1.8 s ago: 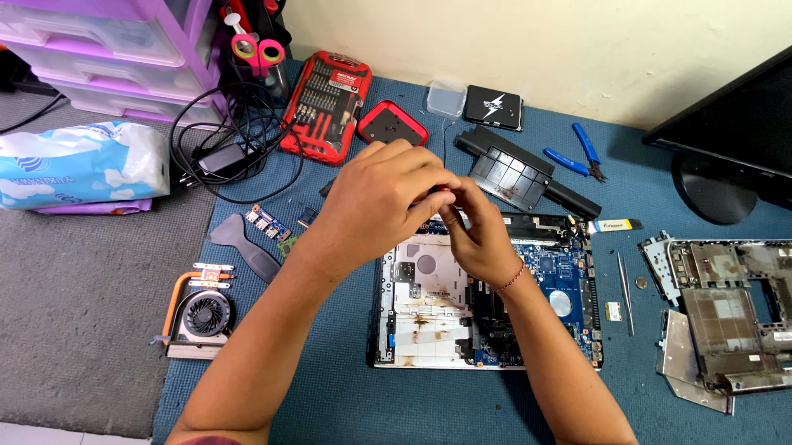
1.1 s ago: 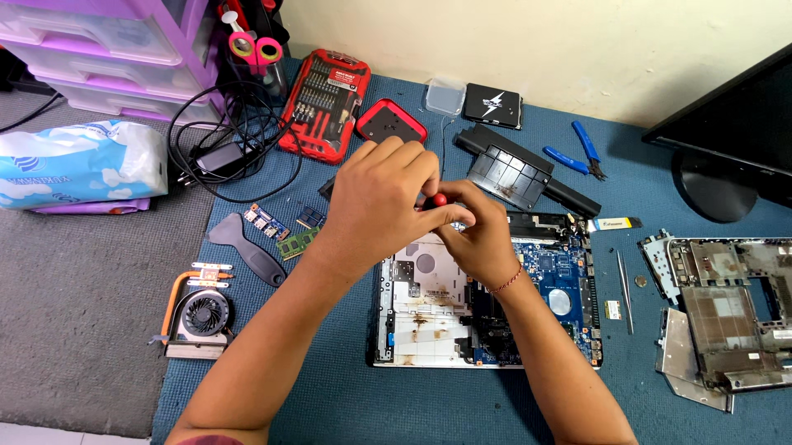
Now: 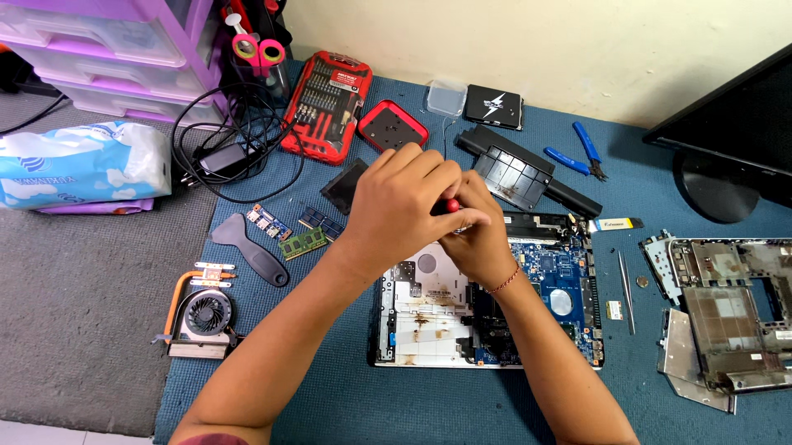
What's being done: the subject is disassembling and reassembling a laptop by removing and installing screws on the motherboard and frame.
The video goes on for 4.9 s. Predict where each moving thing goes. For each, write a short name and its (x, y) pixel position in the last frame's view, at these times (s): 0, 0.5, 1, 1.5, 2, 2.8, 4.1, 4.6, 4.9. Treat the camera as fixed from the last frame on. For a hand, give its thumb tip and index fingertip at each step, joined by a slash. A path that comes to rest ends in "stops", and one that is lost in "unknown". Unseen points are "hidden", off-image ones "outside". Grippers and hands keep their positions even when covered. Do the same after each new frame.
red and black screwdriver: (449, 206) (446, 200) (437, 192) (434, 200) (438, 190) (445, 189) (569, 170) (546, 178) (504, 175)
left hand: (474, 199)/(444, 201) (447, 198)/(465, 192) (459, 199)/(445, 189) (466, 217)/(440, 187) (452, 196)/(449, 183) (439, 185)/(465, 168) (440, 181)/(446, 178) (458, 194)/(460, 182) (447, 194)/(447, 191)
right hand: (425, 213)/(443, 204) (447, 200)/(439, 185) (434, 213)/(436, 186) (428, 208)/(422, 190) (429, 207)/(428, 185) (434, 203)/(426, 181) (556, 166)/(578, 158) (531, 171)/(547, 165) (496, 176)/(508, 162)

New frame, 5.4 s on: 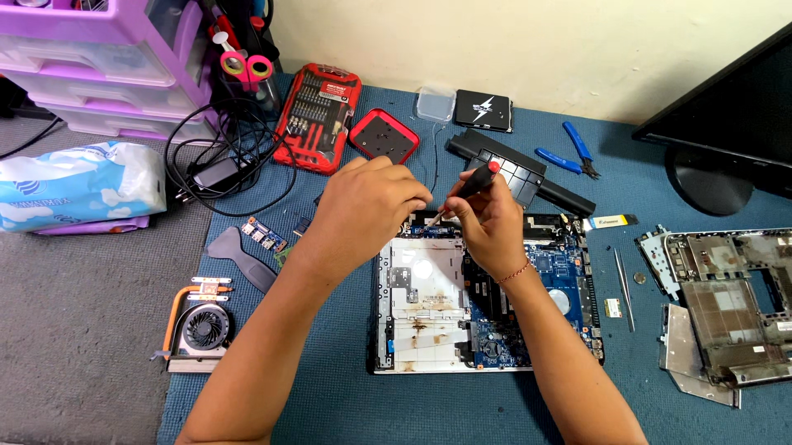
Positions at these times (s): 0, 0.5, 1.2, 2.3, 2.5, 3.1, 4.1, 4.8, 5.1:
red and black screwdriver: (468, 190) (460, 198) (459, 221) (456, 221) (457, 213) (444, 208) (451, 198) stops
left hand: (428, 202)/(430, 208) (433, 188)/(444, 178) (466, 225)/(477, 212) (464, 218)/(476, 208) (463, 215)/(466, 202) (467, 229)/(464, 193) (472, 200)/(440, 194) (471, 205)/(453, 185) (477, 207)/(451, 181)
right hand: (450, 198)/(461, 179) (438, 211)/(454, 191) (441, 224)/(451, 215) (434, 222)/(448, 211) (436, 222)/(454, 214) (443, 221)/(442, 228) (436, 219)/(446, 209) (423, 225)/(433, 207) (431, 217)/(439, 202)

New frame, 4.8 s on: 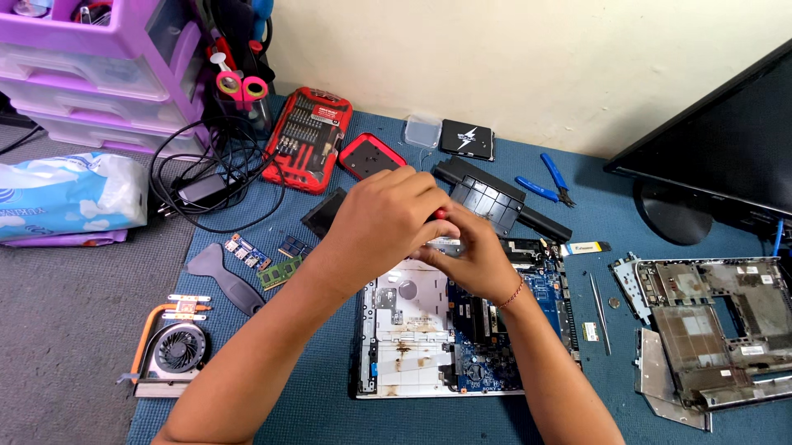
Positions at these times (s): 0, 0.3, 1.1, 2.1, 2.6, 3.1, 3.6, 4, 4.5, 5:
red and black screwdriver: (438, 216) (436, 218) (438, 219) (435, 218) (529, 188) (538, 195) (532, 199) (499, 203) (479, 207) (474, 226)
left hand: (458, 226)/(441, 207) (464, 228)/(440, 203) (459, 229)/(434, 214) (459, 232)/(430, 210) (437, 224)/(434, 213) (435, 210)/(435, 206) (457, 226)/(459, 210) (446, 245)/(450, 220) (445, 241)/(441, 219) (468, 242)/(479, 206)
right hand: (411, 245)/(421, 228) (419, 238)/(427, 223) (411, 246)/(421, 226) (416, 242)/(418, 225) (530, 192)/(541, 170) (535, 193)/(550, 183) (531, 199)/(540, 183) (492, 203)/(491, 194) (467, 213)/(471, 203) (456, 243)/(477, 233)

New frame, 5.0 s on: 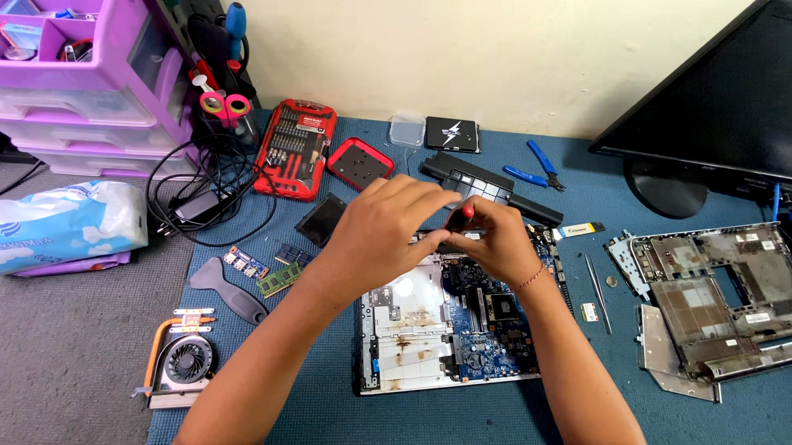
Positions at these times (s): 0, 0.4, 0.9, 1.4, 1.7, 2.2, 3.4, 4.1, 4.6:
left hand: (447, 233)/(455, 197) (456, 227)/(473, 215) (471, 222)/(451, 212) (493, 211)/(455, 207) (466, 218)/(484, 209) (474, 210)/(466, 200) (473, 213)/(468, 203) (474, 220)/(473, 209) (484, 222)/(454, 206)
right hand: (445, 235)/(464, 224) (439, 237)/(449, 229) (444, 232)/(448, 240) (444, 232)/(456, 222) (446, 231)/(452, 222) (449, 231)/(441, 219) (442, 237)/(445, 226) (445, 232)/(443, 222) (443, 232)/(446, 217)

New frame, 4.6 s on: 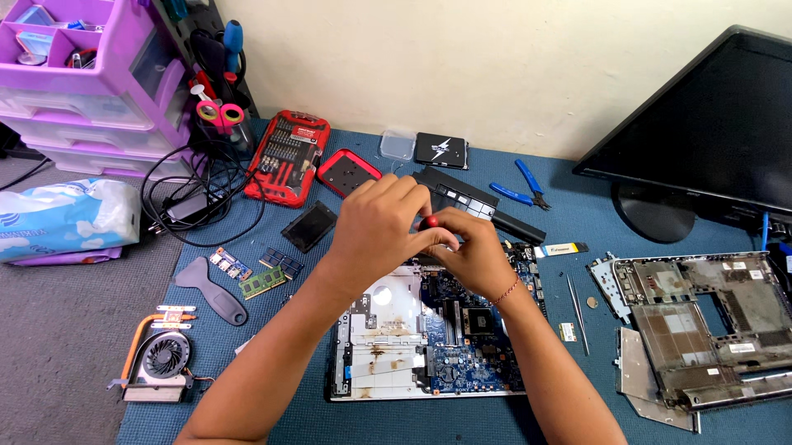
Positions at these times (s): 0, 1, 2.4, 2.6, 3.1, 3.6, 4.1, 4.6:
red and black screwdriver: (428, 224) (429, 221) (509, 192) (512, 192) (505, 197) (505, 200) (493, 199) (477, 203)
left hand: (452, 235)/(424, 217) (449, 229)/(443, 205) (424, 229)/(425, 217) (423, 222)/(422, 213) (440, 220)/(446, 209) (439, 220)/(441, 209) (400, 248)/(401, 233) (397, 265)/(394, 257)
right hand: (419, 243)/(423, 229) (419, 240)/(419, 233) (507, 198)/(516, 176) (514, 194)/(525, 175) (498, 200)/(514, 186) (495, 202)/(511, 189) (487, 199)/(500, 187) (471, 204)/(472, 192)

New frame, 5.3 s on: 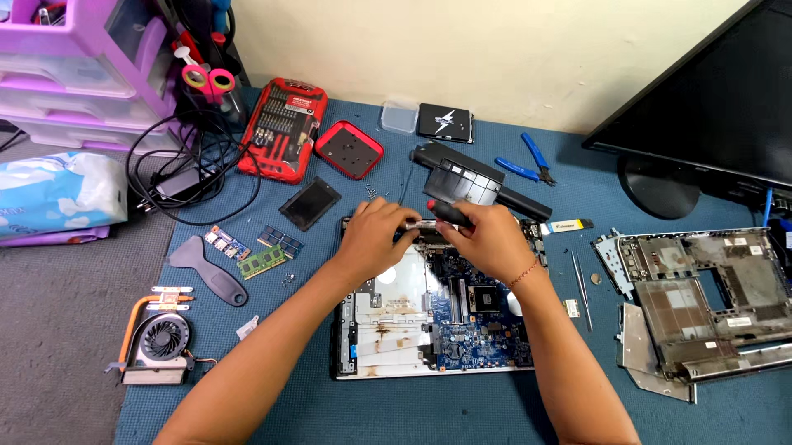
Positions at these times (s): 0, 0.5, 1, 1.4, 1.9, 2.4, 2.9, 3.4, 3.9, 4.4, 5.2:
red and black screwdriver: (448, 215) (432, 245) (429, 230) (418, 235) (419, 240) (432, 226) (425, 230) (421, 236) (421, 238) (423, 241) (432, 224)
right hand: (447, 225)/(447, 224) (440, 258)/(438, 252) (432, 238)/(433, 230) (430, 238)/(422, 227) (430, 246)/(425, 233) (446, 234)/(438, 220) (432, 238)/(425, 225) (433, 241)/(423, 230) (433, 244)/(426, 228) (442, 241)/(430, 226) (432, 238)/(432, 236)

